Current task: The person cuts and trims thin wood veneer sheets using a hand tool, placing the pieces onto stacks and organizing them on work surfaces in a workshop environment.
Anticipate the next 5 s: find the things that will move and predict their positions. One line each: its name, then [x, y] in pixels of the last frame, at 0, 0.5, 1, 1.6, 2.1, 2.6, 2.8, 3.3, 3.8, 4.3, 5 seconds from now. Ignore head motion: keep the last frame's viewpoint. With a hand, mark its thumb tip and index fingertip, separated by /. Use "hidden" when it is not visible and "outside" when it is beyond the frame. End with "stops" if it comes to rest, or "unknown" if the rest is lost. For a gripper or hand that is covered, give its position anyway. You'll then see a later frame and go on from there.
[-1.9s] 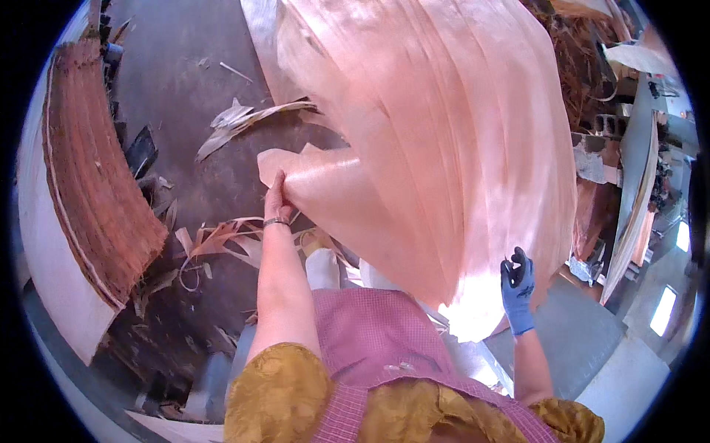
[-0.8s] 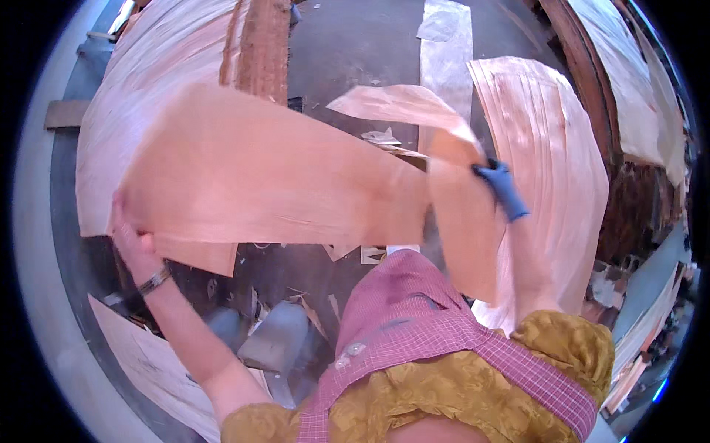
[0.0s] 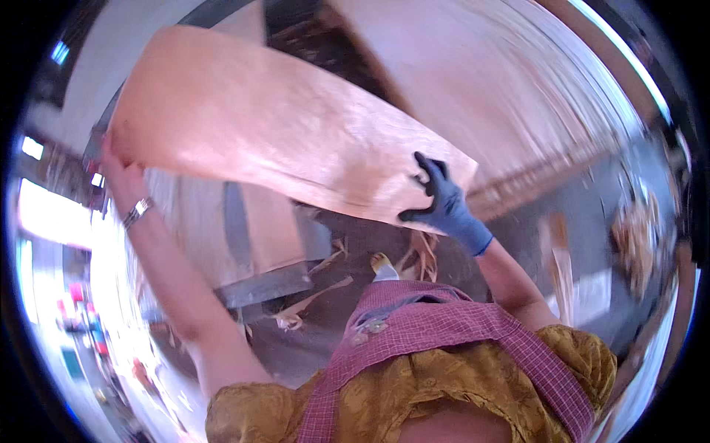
long pink veneer sheet: [288, 127] [202, 217] [211, 260] [216, 166] [214, 152] [263, 153] [273, 161] [282, 185] [281, 199] [282, 209] [277, 209]
black utility knife: hidden hidden hidden hidden hidden [261, 96] [264, 97] [269, 92] [262, 97] [260, 113] [250, 116]
left hand: [102, 134]/[112, 127] [107, 252]/[110, 243] [126, 235]/[129, 233] [186, 257]/[183, 249] [209, 218]/[229, 222] [217, 177]/[211, 200] [246, 190]/[228, 209] [272, 216]/[277, 220] [272, 230]/[281, 225] [280, 236]/[290, 231] [269, 235]/[261, 253]
right hand: [405, 215]/[422, 156] [265, 191]/[251, 161] [275, 198]/[272, 196] [193, 97]/[192, 96] [203, 59]/[195, 61] [258, 91]/[252, 98] [263, 93]/[256, 100] [269, 93]/[262, 95] [262, 98]/[254, 102] [259, 115]/[251, 119] [251, 117]/[246, 120]

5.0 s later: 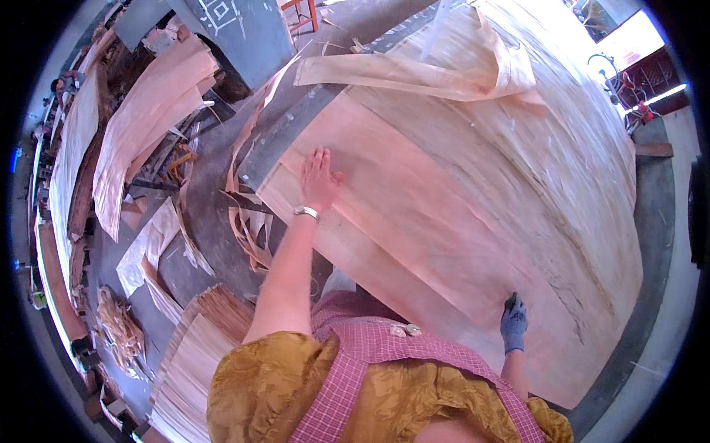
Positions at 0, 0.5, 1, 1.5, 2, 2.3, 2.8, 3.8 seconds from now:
black utility knife: [511, 301] [323, 170] [311, 171] [389, 240] [491, 308] [475, 260] [353, 107] [461, 236]
left hand: [337, 173]/[323, 148] [299, 171]/[318, 138] [300, 167]/[318, 147] [315, 167]/[315, 146] [320, 167]/[308, 137] [323, 170]/[332, 126] [346, 166]/[351, 121] [390, 195]/[406, 156]
right hand: [508, 301]/[516, 292] [331, 184]/[329, 172] [324, 183]/[318, 167] [397, 256]/[403, 243] [493, 314]/[493, 308] [477, 268]/[476, 261] [362, 114]/[364, 107] [464, 243]/[467, 237]

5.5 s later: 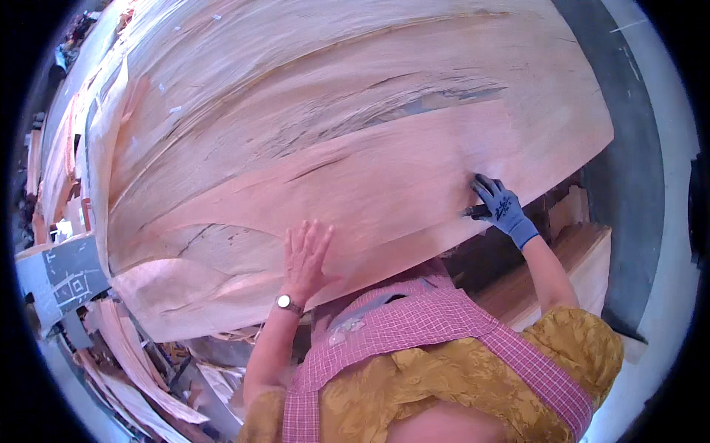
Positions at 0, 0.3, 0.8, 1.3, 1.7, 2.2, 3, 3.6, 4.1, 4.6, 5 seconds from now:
long pink veneer sheet: [377, 194] [389, 181] [378, 174] [371, 124] [380, 67] [395, 110] [425, 76] [320, 134] stops
curved veneer patch: [189, 282] [189, 282] [189, 282] [189, 282] [189, 282] [189, 282] [191, 316] [209, 377] [211, 384] [163, 371] [125, 342]
black utility knife: [475, 212] [475, 185] [475, 138] [439, 6] [474, 28] [483, 96] [528, 103] [207, 278] [145, 300] [127, 332] [133, 306]
thin veneer trimmings: hidden hidden hidden hidden hidden hidden hidden [173, 284] [124, 303] [137, 349] hidden
left hand: [330, 273]/[323, 229] [347, 269]/[335, 224] [349, 250]/[332, 214] [297, 183]/[294, 167] [319, 156]/[318, 132] [361, 167]/[361, 155] [198, 303]/[213, 312] [215, 384]/[218, 378] [208, 389]/[210, 383] [161, 380]/[164, 374] [134, 339]/[131, 336]
right hand: [477, 212]/[473, 184] [484, 188]/[483, 177] [491, 137]/[492, 129] [458, 2]/outside [493, 28]/[486, 18] [493, 92]/[491, 87] [523, 104]/[525, 92] [210, 279]/[204, 264] [143, 298]/[141, 293] [130, 341]/[128, 329] [136, 319]/[140, 312]

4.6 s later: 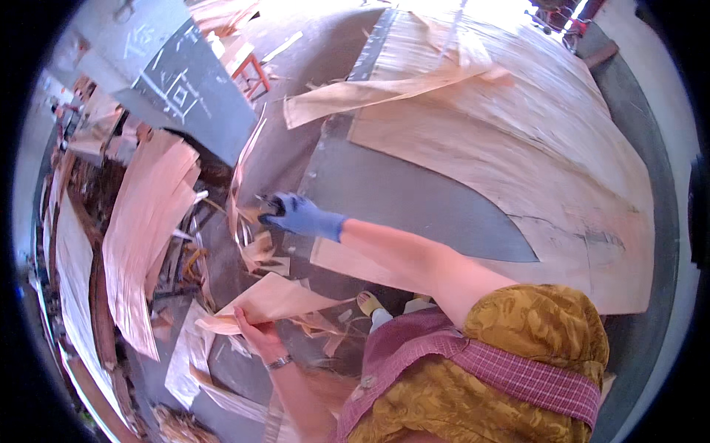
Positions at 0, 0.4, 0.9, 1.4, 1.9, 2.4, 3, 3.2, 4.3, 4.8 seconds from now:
curved veneer patch: [272, 301] [361, 214] [424, 218] [423, 214] [422, 198] [415, 201] [421, 206] [425, 204] [435, 212] [419, 208]
black utility knife: [270, 204] [441, 191] [508, 216] [503, 208] [499, 206] [499, 208] [500, 209] [505, 203] [488, 249] [489, 249]
left hand: [235, 308]/[241, 301] [361, 226]/[349, 217] [415, 239]/[414, 245] [415, 214]/[388, 194] [401, 188]/[379, 163] [398, 176]/[376, 150] [397, 176]/[377, 151] [390, 179]/[373, 154] [389, 174]/[372, 154] [345, 246]/[306, 243]
right hand: [264, 219]/[271, 202] [426, 210]/[415, 208] [499, 234]/[497, 229] [497, 225]/[501, 225] [494, 222]/[497, 221] [494, 224]/[501, 222] [494, 224]/[501, 223] [502, 219]/[508, 215] [488, 253]/[490, 235] [490, 249]/[491, 231]

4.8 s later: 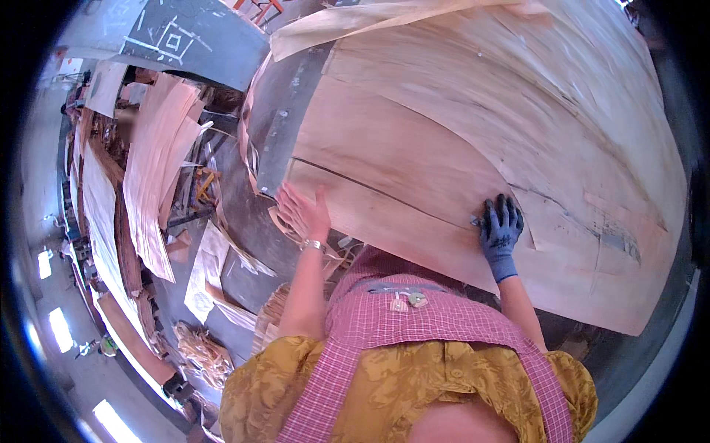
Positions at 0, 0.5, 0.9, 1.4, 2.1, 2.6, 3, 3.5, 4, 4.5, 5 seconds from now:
white paper tape strip: hidden hidden hidden outside hidden [307, 57] [244, 213] [194, 123] [269, 17] [328, 42] [292, 86]
left hand: [322, 188]/[283, 183] [288, 169]/[274, 167] [293, 163]/[278, 162] [314, 62]/[311, 55] [351, 60]/[351, 62] unknown
right hand: [484, 219]/[490, 199] [475, 217]/[484, 198] [466, 225]/[485, 199] [460, 225]/[483, 203] unknown

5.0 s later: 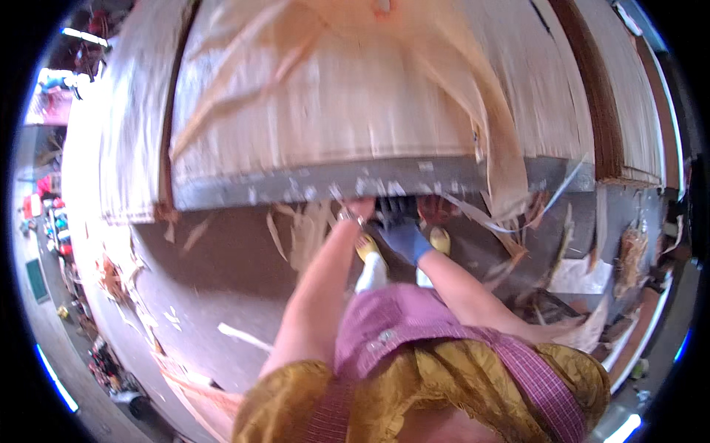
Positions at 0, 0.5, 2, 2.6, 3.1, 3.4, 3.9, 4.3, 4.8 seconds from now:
white paper tape strip: [488, 225] [228, 277] [549, 153] [557, 132] [558, 96] [563, 99] [537, 64] [539, 18] outside
left hand: [369, 193]/[363, 183] [154, 310]/[158, 309] [555, 150]/[550, 147] [553, 150]/[548, 139] [523, 114]/[513, 95] [523, 72]/[513, 55] [554, 70]/[546, 49] [549, 51]/[537, 35] [524, 6]/outside
right hand: [372, 222]/[379, 197] [366, 216]/[376, 185] [576, 146]/[574, 153] [545, 121]/[540, 125] [508, 58]/[509, 60] [515, 63]/[513, 69] [549, 53]/[547, 57] outside outside

